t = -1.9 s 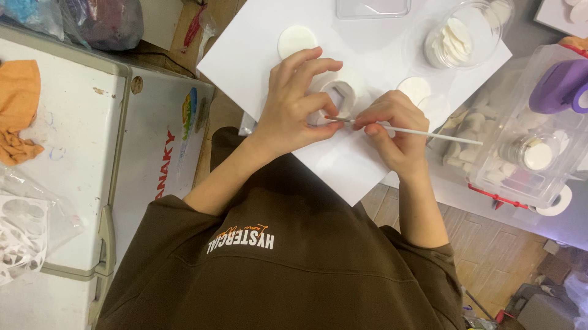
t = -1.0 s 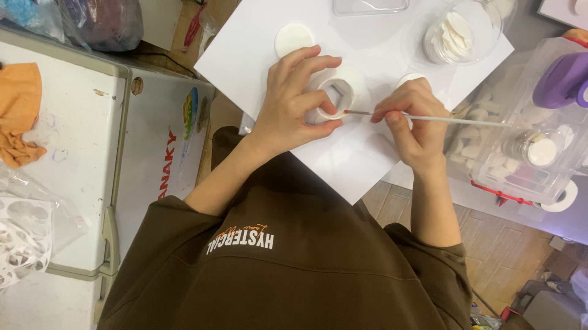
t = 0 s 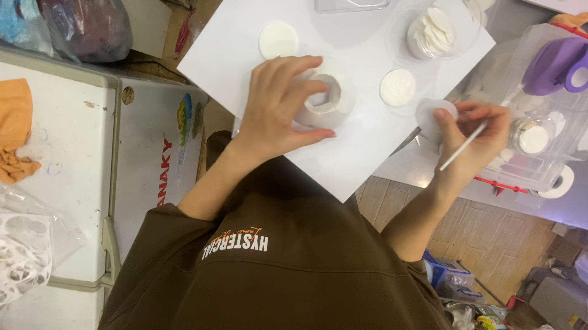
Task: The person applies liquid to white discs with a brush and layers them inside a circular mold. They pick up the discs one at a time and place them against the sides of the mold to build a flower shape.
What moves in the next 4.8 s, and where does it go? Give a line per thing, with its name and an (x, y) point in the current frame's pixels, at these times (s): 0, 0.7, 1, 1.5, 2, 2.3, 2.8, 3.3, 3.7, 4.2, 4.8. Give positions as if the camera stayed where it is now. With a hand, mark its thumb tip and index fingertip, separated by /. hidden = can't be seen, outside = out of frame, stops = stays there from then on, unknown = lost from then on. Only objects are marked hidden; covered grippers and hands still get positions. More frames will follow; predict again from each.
thin white paintbrush: (483, 126) (448, 140) (432, 142) (431, 141) (427, 139) (422, 138) (421, 137) (420, 136) (418, 136) (426, 138) (398, 147)
round metal mold with white petal flower: (323, 93) (318, 79) (300, 85) (309, 93) (313, 106) (314, 110) (315, 110) (314, 113) (315, 111) (327, 122) (318, 102)
thin white disc: (435, 117) (401, 133) (388, 129) (388, 120) (386, 119) (381, 120) (380, 119) (378, 119) (377, 118) (385, 118) (346, 139)
left hand: (329, 134)/(316, 96) (331, 91)/(326, 49) (232, 51)/(316, 40) (231, 56)/(328, 52) (236, 69)/(338, 70) (232, 66)/(340, 71) (233, 66)/(338, 76) (233, 68)/(340, 74) (234, 69)/(340, 76) (323, 151)/(334, 83) (313, 133)/(331, 79)
right hand: (436, 106)/(466, 114) (405, 127)/(433, 132) (400, 123)/(416, 125) (407, 122)/(412, 119) (403, 121)/(408, 118) (399, 121)/(403, 118) (397, 120)/(402, 118) (395, 120)/(400, 118) (393, 120)/(398, 118) (398, 121)/(409, 118) (364, 135)/(372, 132)

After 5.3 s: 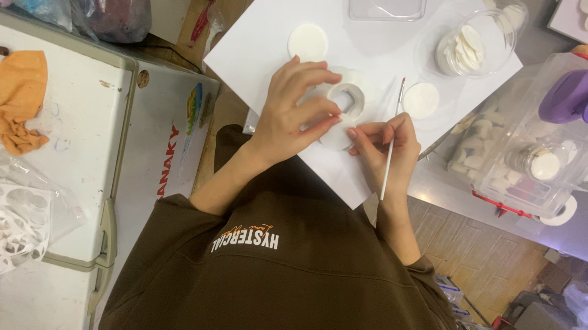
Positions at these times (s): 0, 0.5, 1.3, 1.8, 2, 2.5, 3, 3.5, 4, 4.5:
thin white paintbrush: (392, 139) (409, 130) (450, 47) (433, 32) (435, 111) (413, 134) (430, 130) (490, 142) (448, 135) (461, 157)
round metal mold with white petal flower: (345, 99) (346, 99) (350, 98) (344, 101) (343, 101) (345, 102) (346, 100) (353, 110) (354, 116) (351, 107)
thin white disc: (338, 133) (342, 129) (341, 125) (335, 125) (330, 125) (329, 125) (329, 123) hidden hidden hidden
thin white disc: (421, 100) (421, 100) (421, 100) (421, 100) (421, 100) (421, 100) (421, 100) (421, 100) (417, 104) (417, 138)
left hand: (335, 122)/(329, 115) (342, 129)/(332, 123) (346, 124)/(334, 123) (341, 128)/(331, 123) (338, 129)/(329, 124) (337, 130)/(326, 126) (338, 130)/(327, 125) (334, 137)/(329, 129) (334, 142)/(335, 123) (339, 134)/(333, 120)
right hand: (354, 127)/(385, 137) (354, 128)/(383, 137) (433, 19)/(412, 13) (391, 32)/(392, 30) (383, 112)/(385, 114) (362, 127)/(365, 123) (381, 123)/(379, 122) (472, 109)/(490, 113) (416, 110)/(454, 116) (431, 124)/(466, 134)

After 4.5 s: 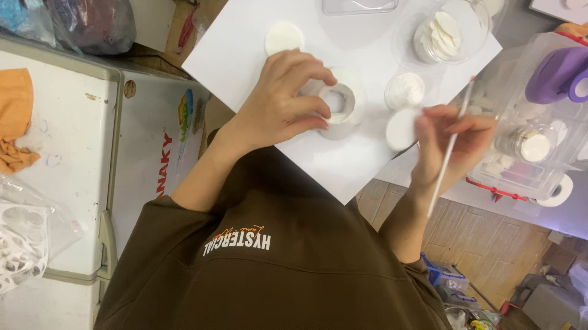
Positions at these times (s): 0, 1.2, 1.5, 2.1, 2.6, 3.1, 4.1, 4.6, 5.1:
thin white paintbrush: (450, 147) (381, 125) (374, 133) (375, 123) outside (435, 90) (416, 119) (424, 123) (467, 114)
round metal mold with white petal flower: (336, 102) (339, 90) (337, 85) (338, 85) (338, 89) (340, 92) (340, 89) (341, 90) (334, 112)
thin white disc: (404, 129) (332, 124) (332, 113) (331, 115) (330, 117) (324, 115) (319, 111) (322, 112) hidden
left hand: (326, 130)/(319, 116) (333, 118)/(330, 112) (332, 108)/(327, 110) (333, 116)/(327, 115) (335, 114)/(327, 112) (331, 119)/(323, 113) (329, 118)/(323, 112) (328, 120)/(324, 113) (332, 138)/(313, 124)
right hand: (418, 115)/(453, 123) (343, 110)/(379, 106) (349, 113)/(371, 121) (349, 109)/(358, 105) outside (383, 88)/(382, 91) (361, 112)/(364, 114) (369, 115)/(370, 117) (437, 89)/(453, 95)

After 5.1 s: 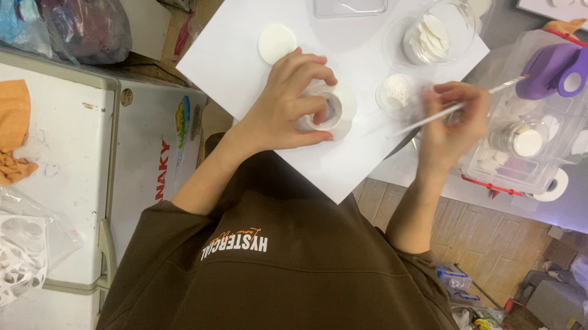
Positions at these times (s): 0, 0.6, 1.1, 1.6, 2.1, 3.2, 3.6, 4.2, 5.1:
thin white paintbrush: (459, 106) (462, 104) (382, 117) (381, 113) (376, 118) (371, 125) (363, 121) outside (393, 131)
round metal mold with white petal flower: (327, 110) (329, 106) (334, 99) (332, 98) (332, 101) (333, 99) (330, 99) (329, 106) (330, 101)
thin white disc: (398, 92) (414, 87) (325, 133) (322, 132) (321, 131) (320, 125) (319, 127) (310, 132) (307, 122)
left hand: (326, 136)/(307, 122) (325, 134)/(329, 99) (322, 122)/(317, 117) (327, 129)/(322, 120) (324, 131)/(322, 123) (327, 129)/(320, 122) (323, 130)/(316, 121) (321, 126)/(310, 124) (319, 127)/(313, 118)
right hand: (429, 83)/(445, 88) (418, 89)/(453, 97) (332, 130)/(378, 115) (332, 129)/(378, 114) (329, 135)/(372, 118) (333, 126)/(359, 133) (334, 128)/(347, 123) outside (353, 134)/(365, 125)

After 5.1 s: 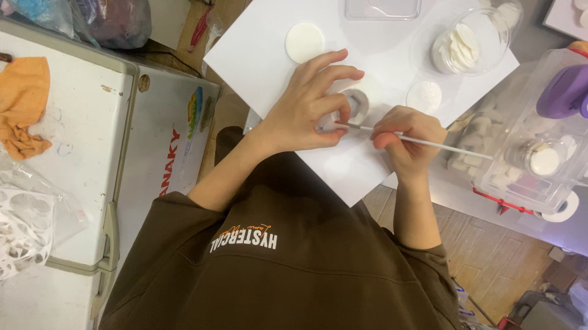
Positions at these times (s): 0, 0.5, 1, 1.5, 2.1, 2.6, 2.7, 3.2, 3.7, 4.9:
thin white paintbrush: (413, 139) (423, 142) (518, 141) (463, 108) (428, 129) (415, 125) (414, 122) (404, 127) (398, 101) (415, 131)
round metal mold with white petal flower: (351, 105) (352, 107) (349, 105) (346, 104) (356, 99) (356, 98) (355, 96) (356, 93) (359, 91) (350, 96)
thin white disc: (424, 97) (424, 97) (424, 97) (419, 99) (365, 139) (347, 133) (347, 131) (348, 122) (350, 119) (328, 118)
left hand: (337, 130)/(332, 121) (338, 129)/(332, 122) (333, 130)/(330, 118) (338, 132)/(363, 86) (341, 129)/(347, 105) (343, 124)/(342, 116) (344, 125)/(342, 118) (347, 119)/(340, 115) (346, 116)/(342, 114) (342, 125)/(336, 114)
right hand: (373, 139)/(385, 131) (378, 139)/(393, 135) (512, 136)/(502, 120) (411, 104)/(450, 104) (380, 130)/(414, 134) (358, 123)/(393, 126) (357, 123)/(391, 124) (357, 125)/(381, 133) (360, 110)/(377, 108) (383, 123)/(382, 120)

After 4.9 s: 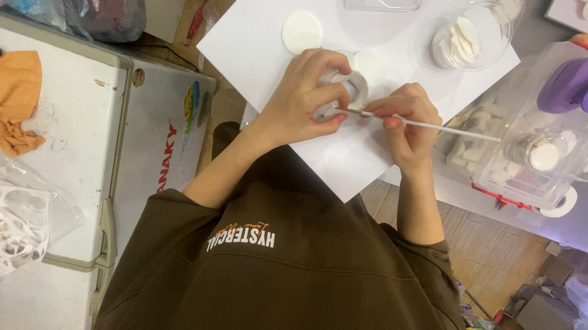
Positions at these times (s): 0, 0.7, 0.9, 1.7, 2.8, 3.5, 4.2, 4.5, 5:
thin white paintbrush: (417, 124) (427, 127) (426, 126) (480, 108) (424, 141) (424, 137) (420, 135) (401, 131) (439, 77)
round metal mold with white petal flower: (350, 88) (353, 87) (353, 88) (358, 95) (360, 90) (368, 102) stops
thin white disc: hidden hidden hidden (409, 103) (367, 127) (356, 137) (357, 131) stops
left hand: (342, 118)/(336, 107) (340, 117)/(334, 106) (339, 117)/(334, 105) (361, 123)/(363, 81) (375, 153)/(381, 96) (339, 124)/(348, 118) (350, 132)/(351, 125) (349, 133)/(348, 124) (351, 127)/(348, 122)
right hand: (385, 115)/(383, 113) (400, 115)/(390, 117) (398, 114)/(390, 118) (418, 102)/(463, 106) (386, 129)/(412, 140) (365, 133)/(408, 137) (364, 130)/(397, 139) (363, 129)/(387, 141) (427, 66)/(410, 44)

